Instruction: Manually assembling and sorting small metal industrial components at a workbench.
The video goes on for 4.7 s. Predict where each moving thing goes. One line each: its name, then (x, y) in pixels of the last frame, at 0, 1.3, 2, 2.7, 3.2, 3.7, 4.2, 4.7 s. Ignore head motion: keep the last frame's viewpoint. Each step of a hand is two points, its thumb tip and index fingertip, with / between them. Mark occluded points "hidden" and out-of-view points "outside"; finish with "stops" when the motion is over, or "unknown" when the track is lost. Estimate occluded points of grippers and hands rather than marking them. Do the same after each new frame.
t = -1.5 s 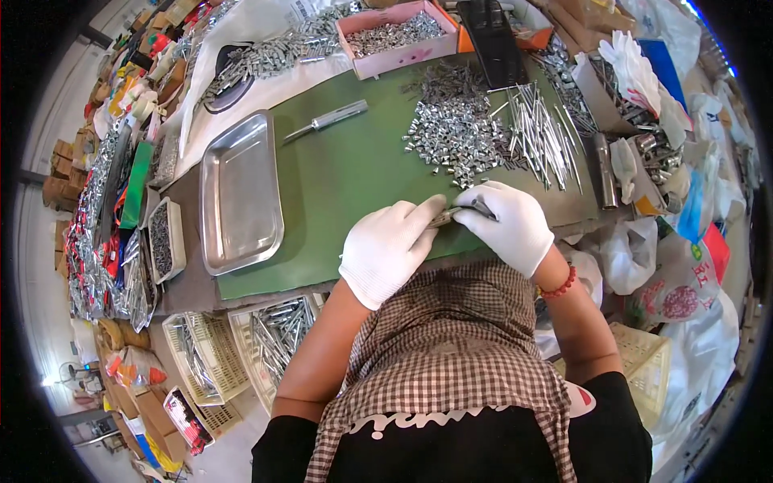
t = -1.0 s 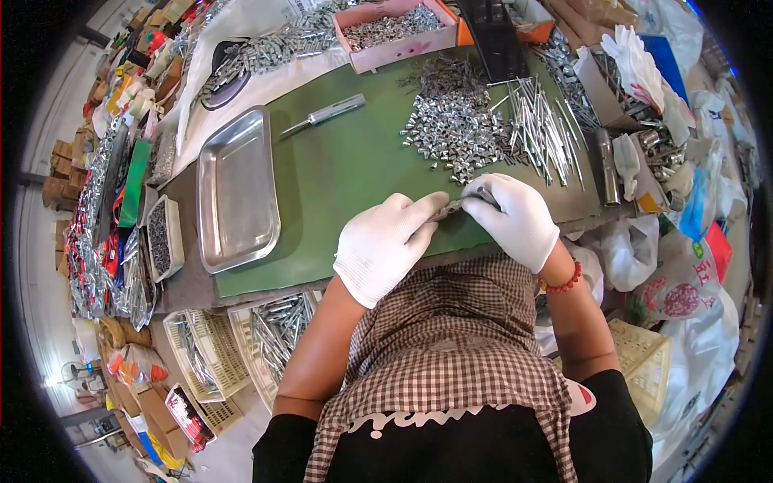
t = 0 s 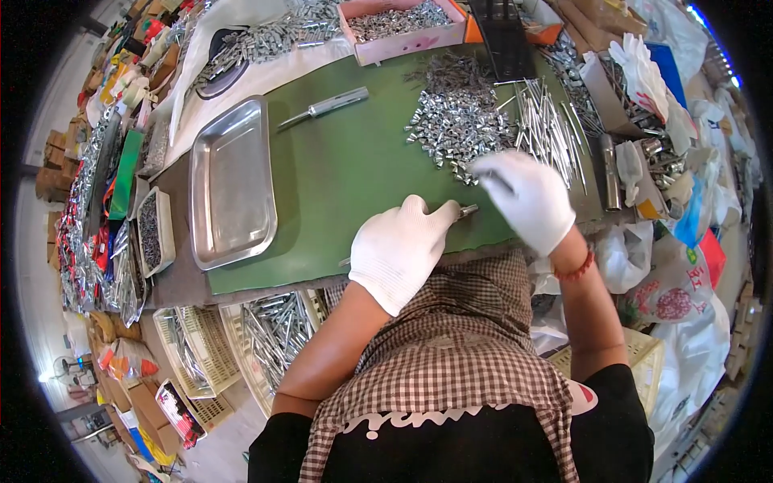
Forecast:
shiny metal tube: (464, 211) (466, 217) (465, 216) (462, 219) (461, 219) (383, 225) (376, 257) hidden
left hand: (436, 228)/(447, 213) (437, 233)/(447, 216) (438, 233)/(448, 217) (441, 234)/(451, 213) (439, 234)/(450, 214) (458, 217)/(450, 215) (372, 271)/(360, 260) (269, 275)/(264, 267)
right hand: (487, 179)/(479, 165) (489, 180)/(489, 176) (493, 196)/(492, 187) (473, 222)/(478, 215) (526, 147)/(497, 186) (534, 154)/(511, 202) (489, 170)/(472, 193) (512, 183)/(502, 186)

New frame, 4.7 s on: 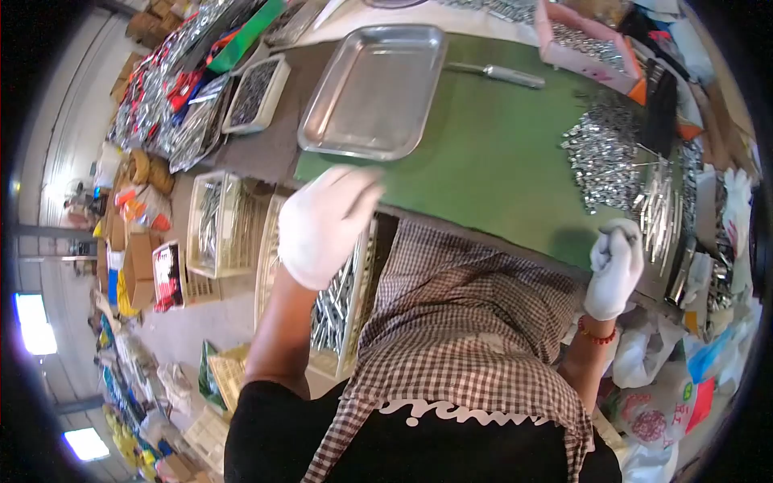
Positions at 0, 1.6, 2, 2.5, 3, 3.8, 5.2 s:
left hand: (375, 187)/(373, 177) (544, 234)/(558, 227) (545, 232)/(559, 226) (546, 231)/(559, 222) (544, 228)/(557, 219) (546, 239)/(553, 231) (537, 239)/(557, 224)
right hand: (618, 230)/(609, 228) (615, 204)/(617, 198) (610, 164)/(612, 164) (568, 236)/(576, 233) (594, 208)/(604, 205) (568, 236)/(570, 224) (580, 241)/(583, 231)

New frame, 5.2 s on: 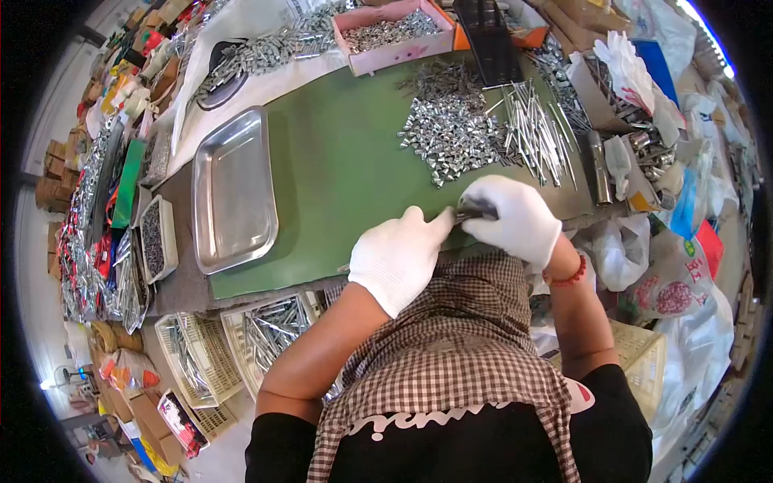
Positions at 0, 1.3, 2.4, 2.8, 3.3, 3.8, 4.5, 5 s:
left hand: (432, 239)/(445, 214) (309, 360)/(298, 354) (410, 88)/(410, 77) (428, 90)/(429, 77) (448, 92)/(437, 93) (448, 95)/(444, 87) (454, 102)/(444, 105) (454, 103)/(447, 96)
right hand: (472, 217)/(472, 206) (485, 70)/(463, 74) (461, 86)/(458, 74) (464, 94)/(467, 82) (460, 94)/(455, 85) (463, 92)/(458, 95) (464, 95)/(461, 94) (465, 100)/(463, 103)

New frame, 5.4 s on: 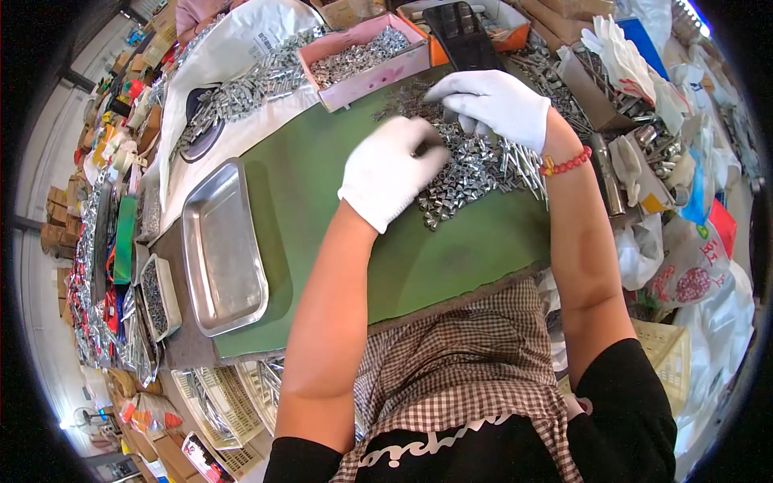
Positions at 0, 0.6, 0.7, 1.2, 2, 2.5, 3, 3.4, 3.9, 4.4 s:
left hand: (440, 155)/(434, 149) (419, 126)/(413, 127) (421, 135)/(415, 134) (417, 120)/(411, 117) (376, 129)/(374, 129) (398, 128)/(397, 125) (414, 119)/(409, 117) (405, 114)/(405, 114) (410, 122)/(410, 124) (411, 119)/(406, 113)
right hand: (447, 104)/(432, 102) (431, 114)/(434, 112) (431, 111)/(434, 109) (432, 110)/(432, 105) (429, 112)/(412, 104) (432, 123)/(427, 110) (430, 121)/(424, 104) (425, 114)/(419, 109) (424, 113)/(418, 102) (432, 106)/(425, 96)

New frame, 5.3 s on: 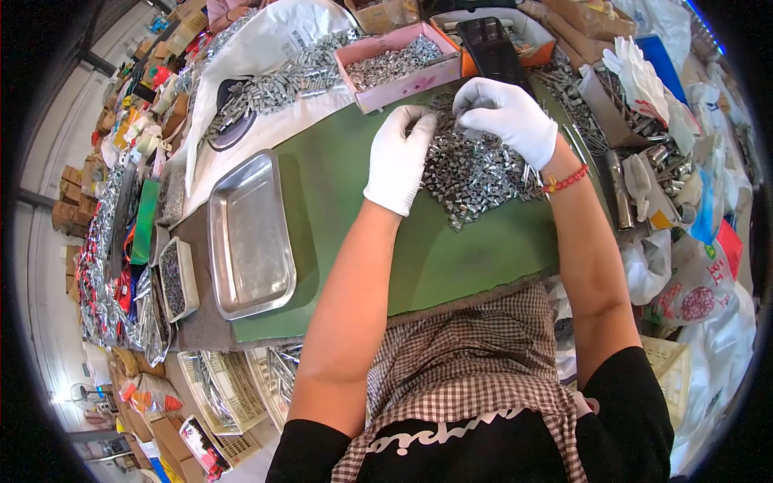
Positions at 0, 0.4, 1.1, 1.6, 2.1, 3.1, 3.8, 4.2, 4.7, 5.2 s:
left hand: (429, 120)/(429, 124) (437, 120)/(432, 117) (436, 119)/(432, 118) (442, 120)/(441, 120) (468, 154)/(464, 140) (467, 143)/(462, 125) (445, 124)/(442, 120) (438, 126)/(439, 126) (438, 127)/(434, 127) (480, 189)/(479, 179)
right hand: (460, 119)/(454, 111) (459, 119)/(452, 115) (458, 106)/(450, 112) (455, 123)/(452, 119) (477, 110)/(476, 113) (470, 69)/(434, 93) (459, 87)/(446, 119) (449, 118)/(450, 117) (472, 128)/(469, 120) (478, 110)/(471, 109)

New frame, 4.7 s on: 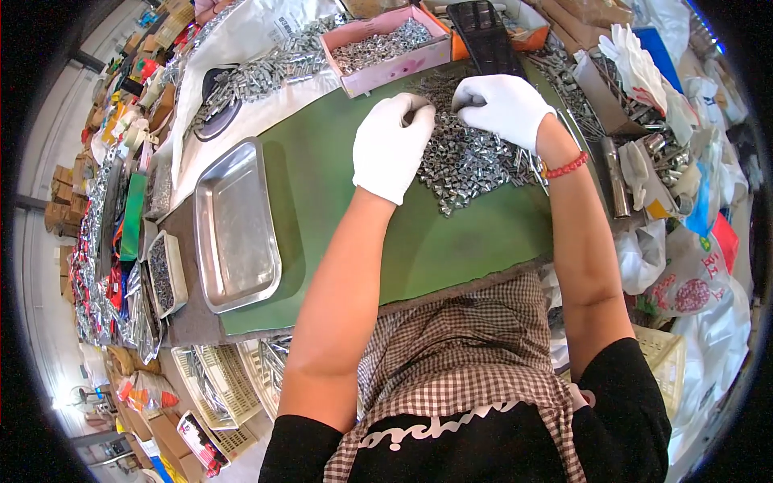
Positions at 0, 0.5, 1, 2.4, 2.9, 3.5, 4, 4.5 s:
left hand: (427, 110)/(423, 110) (471, 173)/(470, 163) (391, 98)/(395, 95) (360, 97)/(363, 91) (407, 100)/(411, 97) (449, 119)/(448, 117) (419, 106)/(416, 111) (442, 146)/(438, 132)
right hand: (463, 112)/(459, 103) (469, 92)/(462, 92) (480, 131)/(467, 116) (392, 94)/(395, 96) (418, 101)/(421, 92) (463, 113)/(459, 108) (468, 113)/(462, 98) (475, 111)/(471, 96)

